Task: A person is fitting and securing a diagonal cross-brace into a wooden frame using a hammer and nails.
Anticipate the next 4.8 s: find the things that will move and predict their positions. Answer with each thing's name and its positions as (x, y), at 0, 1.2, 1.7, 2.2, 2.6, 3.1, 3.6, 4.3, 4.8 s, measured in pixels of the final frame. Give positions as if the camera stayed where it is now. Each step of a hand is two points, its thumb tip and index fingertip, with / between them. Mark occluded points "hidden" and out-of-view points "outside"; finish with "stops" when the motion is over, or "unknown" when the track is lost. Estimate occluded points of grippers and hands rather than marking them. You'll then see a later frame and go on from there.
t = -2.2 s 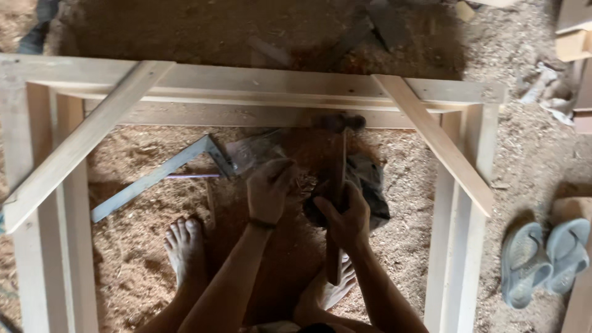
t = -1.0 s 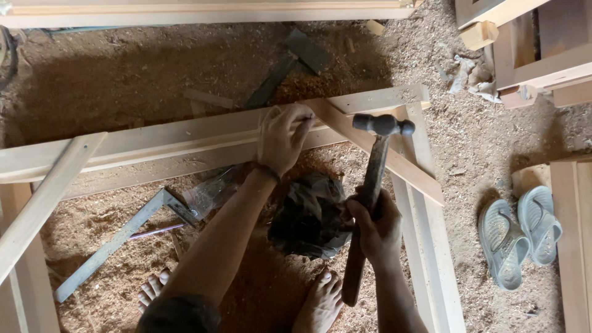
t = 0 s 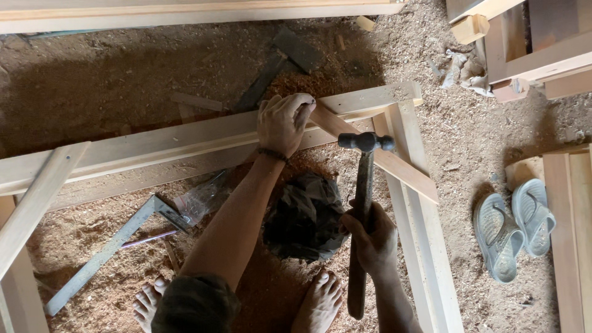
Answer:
ball-peen hammer: (362, 208) (353, 164) (360, 167) (415, 168) (349, 151) (347, 153) (353, 155) (447, 173) (346, 150)
left hand: (313, 104)/(312, 102) (317, 110)/(317, 105) (312, 118)/(302, 103) (314, 119)/(303, 105) (312, 122)/(303, 106) (313, 122)/(304, 104) (314, 123)/(304, 105) (313, 132)/(306, 105) (312, 134)/(305, 107)
right hand: (344, 216)/(350, 207) (347, 176)/(352, 149) (346, 180)/(358, 149) (352, 189)/(365, 160) (344, 174)/(350, 142) (341, 171)/(346, 145) (346, 168)/(353, 141) (341, 182)/(346, 160) (341, 165)/(348, 142)

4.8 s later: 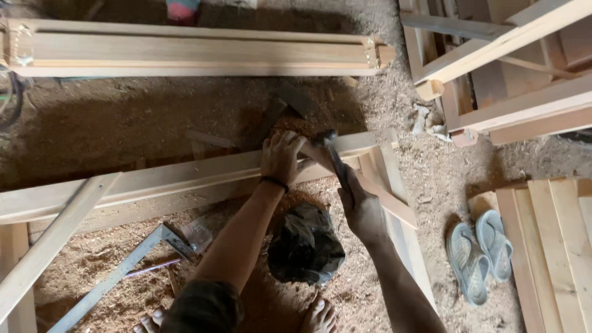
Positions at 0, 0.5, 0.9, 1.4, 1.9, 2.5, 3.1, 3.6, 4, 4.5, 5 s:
ball-peen hammer: (342, 176) (364, 183) (340, 183) (374, 217) (425, 244) (427, 253) (444, 249) (448, 247) (453, 249) (443, 247) (437, 240)
small metal nail: hidden hidden hidden hidden (406, 229) (415, 203) (419, 204) (418, 206) (413, 202) stops
left hand: (310, 164)/(305, 142) (310, 161)/(306, 140) (311, 160)/(303, 140) (358, 206)/(374, 186) (401, 233)/(399, 228) (411, 204)/(407, 200) (411, 204)/(412, 203) (412, 206)/(412, 205) (405, 202)/(409, 201) stops
right hand: (338, 188)/(344, 170) (348, 185)/(368, 164) (332, 189)/(336, 173) (354, 215)/(362, 212) (404, 238)/(409, 237) (406, 249)/(410, 248) (434, 262)/(452, 243) (441, 263)/(455, 241) (446, 268)/(465, 246) (437, 264)/(452, 242) (434, 260)/(443, 239)

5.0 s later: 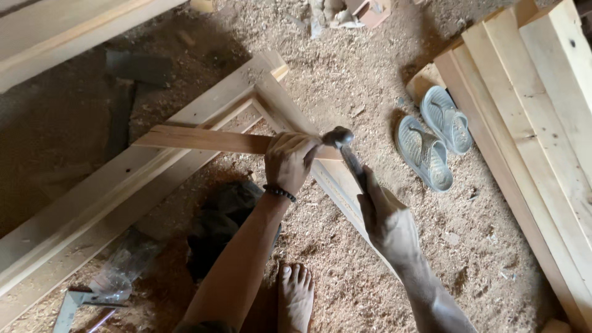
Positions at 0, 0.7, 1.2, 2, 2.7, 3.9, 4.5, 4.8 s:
ball-peen hammer: (358, 176) (371, 180) (370, 187) (394, 183) (299, 228) stops
metal try square: (66, 314) (66, 314) (66, 314) (66, 314) (66, 314) (142, 266) (217, 173) (206, 170)
left hand: (317, 144)/(318, 144) (321, 148)/(321, 146) (326, 167)/(322, 139) (322, 168)/(323, 140) (119, 277)/(114, 271) (198, 218)/(195, 213) (284, 136)/(278, 139) (282, 125)/(278, 130)
right hand: (362, 200)/(363, 172) (371, 203)/(376, 175) (366, 209)/(385, 180) (377, 200)/(384, 174) (281, 231)/(285, 215) (214, 216)/(206, 209) (285, 178)/(288, 165) (293, 188)/(298, 180)

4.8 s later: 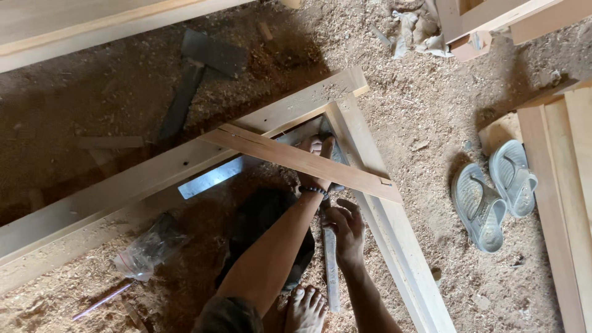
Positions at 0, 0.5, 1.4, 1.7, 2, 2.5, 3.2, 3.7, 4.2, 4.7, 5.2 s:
metal try square: (240, 165) (239, 163) (245, 179) stops
wooden door frame: (125, 194) (125, 194) (125, 194) (117, 204) (95, 227) outside (109, 193) (98, 185) (105, 174) (112, 180) (122, 181)
left hand: (333, 140)/(325, 143) (334, 137)/(325, 140) (232, 186)/(234, 179) (160, 211)/(154, 199) (114, 259)/(108, 239) outside (20, 255)/outside (18, 255)/outside (61, 226)/(19, 191) (78, 224)/(19, 193) (106, 218)/(62, 185)
right hand: (330, 211)/(336, 202) (322, 211)/(326, 201) (411, 263)/(399, 258) (405, 269)/(422, 255) (368, 331)/(394, 277) outside (342, 137)/(359, 87) (327, 122)/(384, 55) (342, 113)/(372, 39) (355, 110)/(369, 31) (350, 137)/(379, 56)

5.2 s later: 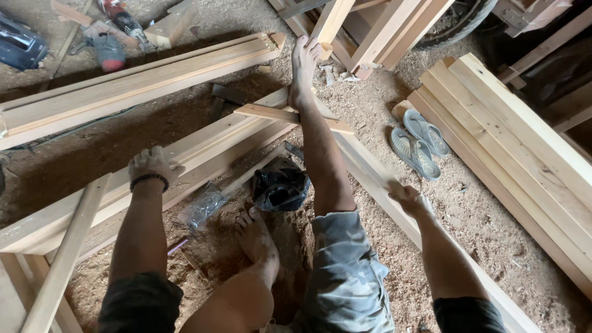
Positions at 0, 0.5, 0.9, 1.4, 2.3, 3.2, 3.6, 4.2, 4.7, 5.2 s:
metal try square: (256, 168) (256, 168) (256, 168) (256, 168) (256, 168) (254, 171) (254, 181) (250, 161) (245, 162) (247, 165)
left hand: (184, 168)/(158, 153) (182, 167)/(158, 147) (179, 168)/(156, 148) (179, 168)/(154, 146) (178, 171)/(156, 149) (299, 154)/(288, 160) (297, 152)/(295, 161) (304, 137)/(299, 143) stops
right hand: (307, 73)/(305, 36) (310, 63)/(309, 35) (308, 61)/(305, 34) (307, 66)/(306, 35) (312, 57)/(303, 30) (379, 195)/(400, 198) (385, 197)/(401, 206) stops

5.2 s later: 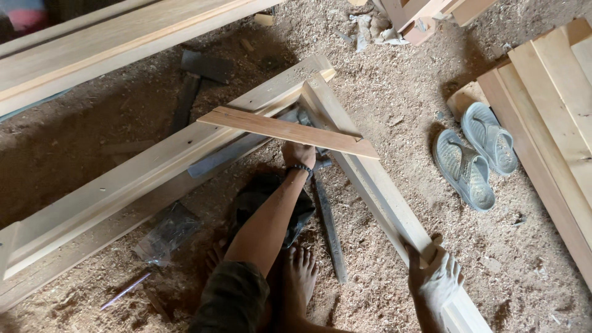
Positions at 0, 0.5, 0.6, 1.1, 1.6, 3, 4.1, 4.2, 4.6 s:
metal try square: (245, 145) (270, 131) (270, 131) (270, 131) (270, 131) (270, 131) (246, 148) (246, 151) (237, 163)
wooden door frame: (130, 188) (130, 198) (110, 222) (73, 248) (82, 230) (95, 209) (114, 201) (118, 197) (119, 195)
left hand: (314, 135)/(306, 141) (231, 162)/(230, 165) (196, 165)/(176, 156) (149, 177)/(127, 159) (121, 199)/(89, 184) (114, 187)/(80, 176) (301, 166)/(287, 160) (307, 160)/(296, 164) (311, 150)/(300, 156)
right hand: (412, 247)/(431, 257) (400, 254)/(423, 252) (347, 244)/(374, 229) (218, 113)/(228, 66) (230, 69)/(229, 19) (296, 13)/(300, 14) (378, 248)/(408, 253) (379, 244)/(408, 253) (389, 244)/(413, 245)

